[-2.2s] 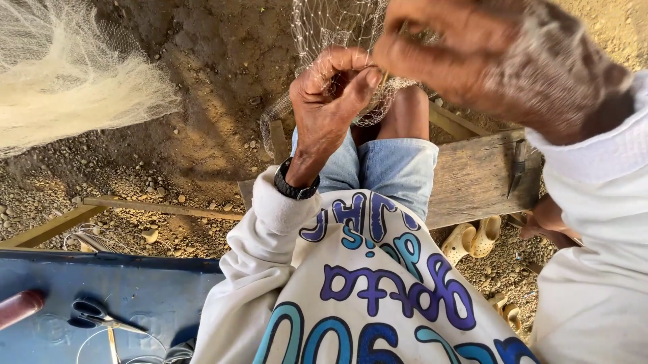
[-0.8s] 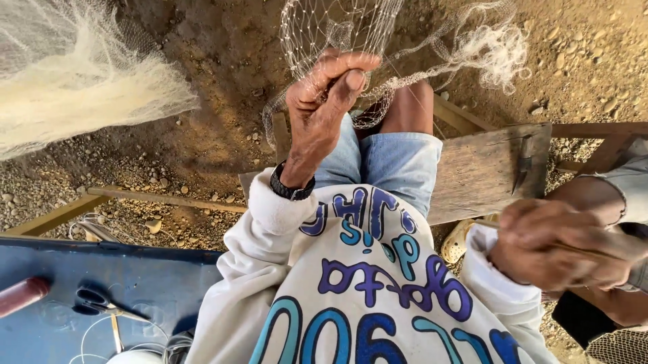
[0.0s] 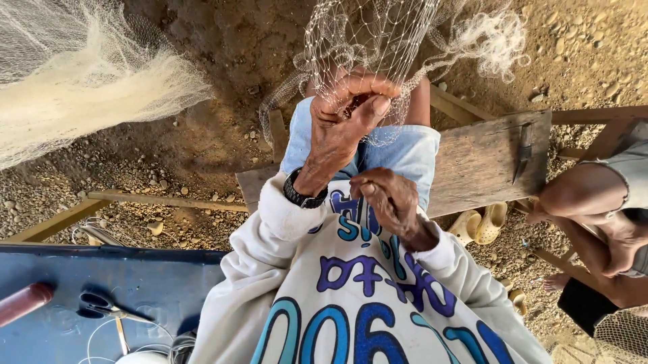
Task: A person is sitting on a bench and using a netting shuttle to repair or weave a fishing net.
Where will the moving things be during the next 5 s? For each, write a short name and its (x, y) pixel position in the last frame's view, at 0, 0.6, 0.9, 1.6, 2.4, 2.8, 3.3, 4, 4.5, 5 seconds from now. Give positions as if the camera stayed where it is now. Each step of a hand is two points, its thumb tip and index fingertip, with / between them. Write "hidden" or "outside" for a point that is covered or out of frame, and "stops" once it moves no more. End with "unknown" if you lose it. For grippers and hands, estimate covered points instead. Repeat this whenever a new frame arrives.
white mesh fishing net: (367, 45) (362, 34) (361, 26) (359, 22) (364, 19) (360, 17) (373, 16) (375, 36) (350, 31) (363, 33)
slim netting shuttle: (444, 197) (376, 173) (439, 67) (418, 17) (468, 28) (448, 68) (371, 227) hidden hidden hidden
left hand: (386, 100)/(392, 93) (386, 86)/(383, 75) (390, 73)/(388, 63) (377, 68)/(383, 49) (392, 69)/(389, 65) (384, 61)/(385, 51) (403, 62)/(401, 53) (399, 105)/(397, 92) (370, 86)/(382, 76) (391, 92)/(390, 79)
right hand: (369, 190)/(357, 182) (398, 176)/(373, 164) (446, 58)/(450, 55) (386, 41)/(383, 39) (433, 34)/(434, 37) (421, 102)/(415, 108) (351, 255)/(350, 237) (330, 241)/(321, 231) (392, 229)/(366, 212) (419, 201)/(414, 171)

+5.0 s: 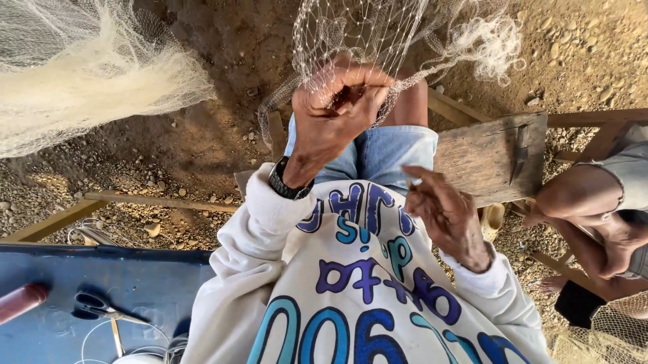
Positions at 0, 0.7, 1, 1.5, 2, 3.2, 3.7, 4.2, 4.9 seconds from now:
white mesh fishing net: (359, 35) (345, 23) (350, 15) (360, 13) (361, 11) (359, 24) (367, 26) (366, 21) (362, 25)
slim netting shuttle: hidden hidden (424, 59) (408, 42) hidden (399, 94) (442, 142) (510, 221) (420, 92)
left hand: (388, 93)/(386, 80) (325, 148)/(341, 63) (375, 71)/(377, 66) (384, 70)/(391, 64) (388, 62)/(386, 53) (378, 80)/(389, 63) (385, 78)/(391, 69) (397, 86)/(392, 63) (376, 77)/(390, 62)
right hand: (415, 202)/(411, 172) (482, 147)/(413, 134) (450, 33)/(442, 37) (390, 67)/(409, 33) (459, 216)/(480, 201) (406, 81)/(412, 78) unknown

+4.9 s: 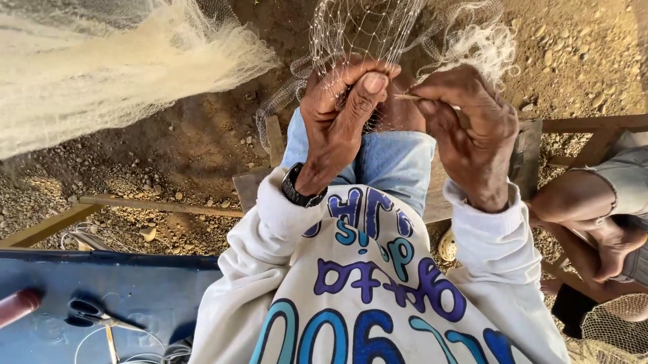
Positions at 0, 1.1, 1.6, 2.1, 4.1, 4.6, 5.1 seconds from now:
white mesh fishing net: (364, 32) (375, 45) (385, 46) (330, 22) (368, 27) (363, 17) (394, 35)
slim netting shuttle: (420, 98) hidden hidden (560, 91) hidden (539, 256) (299, 264)
left hand: (378, 83)/(391, 69) (389, 98)/(387, 83) (396, 95)/(400, 87) (344, 60)/(352, 48) (380, 75)/(383, 65) (380, 81)/(382, 72) (412, 110)/(407, 89)

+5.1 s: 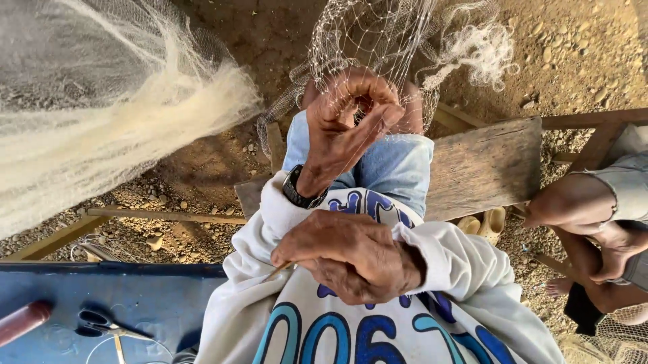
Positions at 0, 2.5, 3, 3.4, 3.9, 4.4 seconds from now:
white mesh fishing net: (373, 40) (353, 25) (346, 18) (344, 16) (318, 16) (328, 29)
slim netting shuttle: (283, 268) hidden (431, 77) (420, 101) (468, 133) (509, 112)
left hand: (396, 112)/(389, 93) (381, 79)/(389, 67) (350, 60)/(355, 45) (331, 40)/(342, 32) (346, 55)/(356, 44) (349, 66)/(365, 60)

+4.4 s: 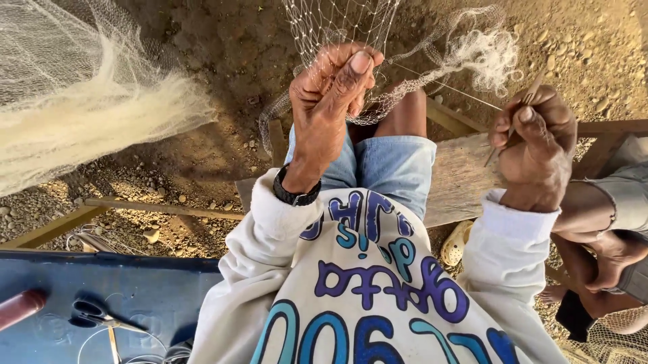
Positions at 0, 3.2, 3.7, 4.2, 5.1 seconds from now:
white mesh fishing net: (342, 24) (292, 4) (288, 10) (349, 21) (365, 46)
slim netting shuttle: (516, 116) hidden (352, 92) hidden hidden
left hand: (361, 62)/(377, 57) (313, 63)/(333, 54) (302, 62)/(318, 52) (349, 76)/(358, 65) (387, 96)/(397, 79)

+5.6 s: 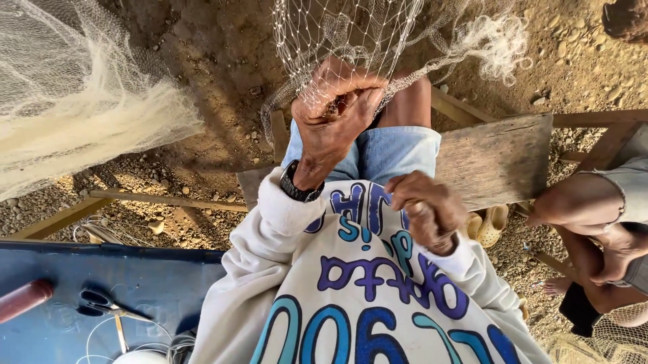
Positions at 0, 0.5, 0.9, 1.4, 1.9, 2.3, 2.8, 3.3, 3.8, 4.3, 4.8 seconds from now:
white mesh fishing net: (349, 35) (352, 33) (336, 17) (339, 12) (351, 11) (351, 7) (359, 12) (346, 22) (365, 39) (372, 43) (365, 41)
left hand: (357, 92)/(379, 87) (392, 96)/(385, 88) (357, 76)/(357, 65) (373, 67)/(374, 61) (376, 70)/(382, 66) (380, 70)/(381, 56) (388, 69)/(389, 54) (362, 77)/(370, 69) (383, 94)/(383, 86) (372, 92)/(374, 98) (324, 78)/(392, 93)
right hand: (428, 210)/(405, 204) (313, 250)/(288, 238) (339, 151)/(330, 146) (426, 38)/(429, 42) (409, 48)/(411, 26) (397, 65)/(419, 73) (438, 209)/(416, 190) (413, 189)/(386, 192) (397, 176)/(385, 164) (412, 179)/(400, 163) (438, 229)/(444, 177)

